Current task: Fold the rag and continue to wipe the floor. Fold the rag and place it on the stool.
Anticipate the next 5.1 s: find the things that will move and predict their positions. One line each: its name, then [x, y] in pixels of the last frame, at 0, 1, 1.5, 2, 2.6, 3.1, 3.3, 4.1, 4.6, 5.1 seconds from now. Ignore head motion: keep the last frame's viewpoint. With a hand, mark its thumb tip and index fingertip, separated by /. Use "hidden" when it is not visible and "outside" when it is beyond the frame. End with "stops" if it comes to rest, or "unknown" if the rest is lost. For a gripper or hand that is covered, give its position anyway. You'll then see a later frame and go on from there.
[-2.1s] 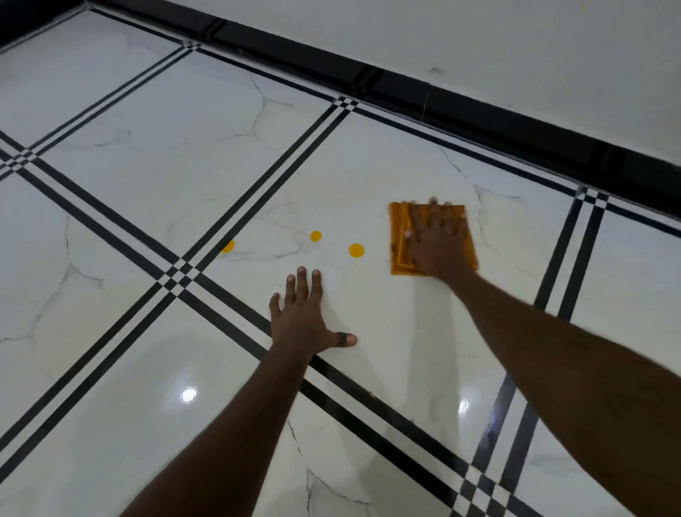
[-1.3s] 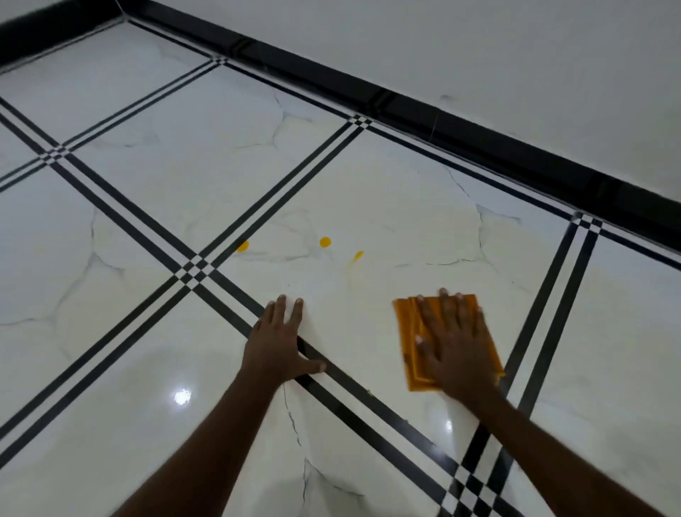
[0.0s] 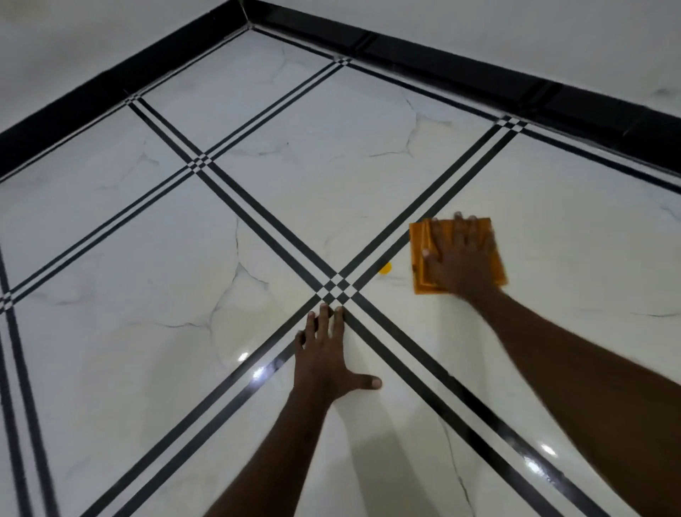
orange rag: [456, 256] [470, 324] [561, 317] [611, 363] [642, 354] [536, 355] [496, 293] hidden hidden hidden
left hand: [381, 378]/[334, 302] [365, 417]/[314, 349] [416, 419]/[369, 339] [468, 424]/[417, 331] [447, 420]/[415, 332] [394, 398]/[369, 338] [413, 354]/[394, 329] unknown
right hand: [422, 251]/[436, 226] [437, 317]/[438, 280] [527, 307]/[536, 272] [573, 347]/[587, 308] [593, 332]/[621, 302] [506, 343]/[513, 308] [506, 269]/[508, 250] unknown

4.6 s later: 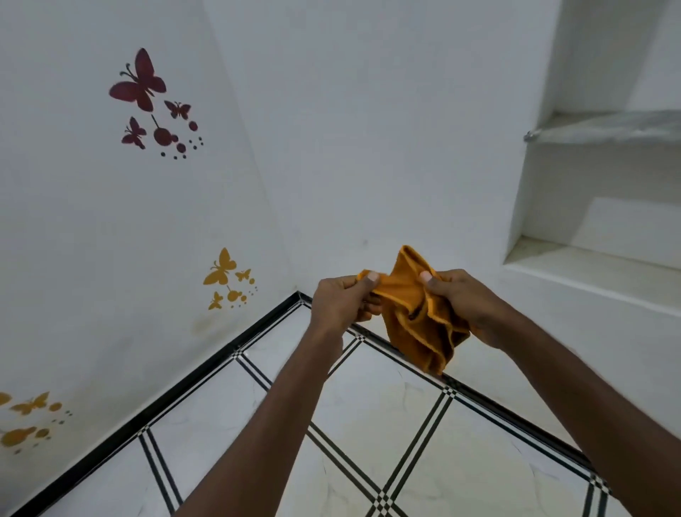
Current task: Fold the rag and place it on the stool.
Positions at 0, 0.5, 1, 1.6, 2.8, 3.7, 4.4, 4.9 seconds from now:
orange rag: [419, 309] [533, 269] [621, 256] [576, 294] [590, 223] [611, 180] [602, 200] outside
left hand: [372, 276]/[377, 291] [545, 293]/[501, 274] [608, 243]/[598, 251] [555, 236]/[546, 237] [419, 174]/[423, 154] [457, 146]/[435, 140] [440, 156]/[415, 140] [464, 140]/[439, 106]
right hand: [421, 270]/[417, 297] [524, 191]/[517, 210] [623, 140]/[576, 183] [569, 221]/[573, 235] outside outside outside outside

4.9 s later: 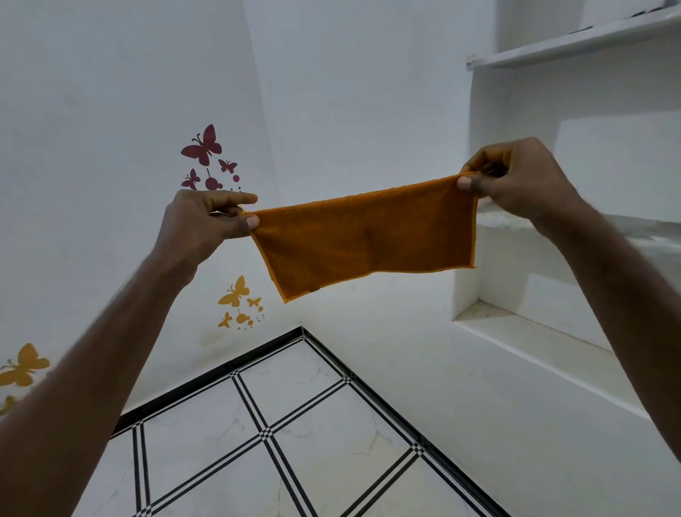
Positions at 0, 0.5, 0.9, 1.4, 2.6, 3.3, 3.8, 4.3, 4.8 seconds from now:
orange rag: [367, 233] [365, 243] [374, 301] [381, 300] outside hidden hidden hidden hidden
left hand: [255, 216]/[254, 201] [252, 209]/[264, 220] [333, 251]/[333, 256] [386, 250]/[380, 253] outside unknown
right hand: [456, 179]/[462, 176] [446, 198]/[449, 199] [397, 247]/[399, 249] [440, 208]/[397, 249] unknown

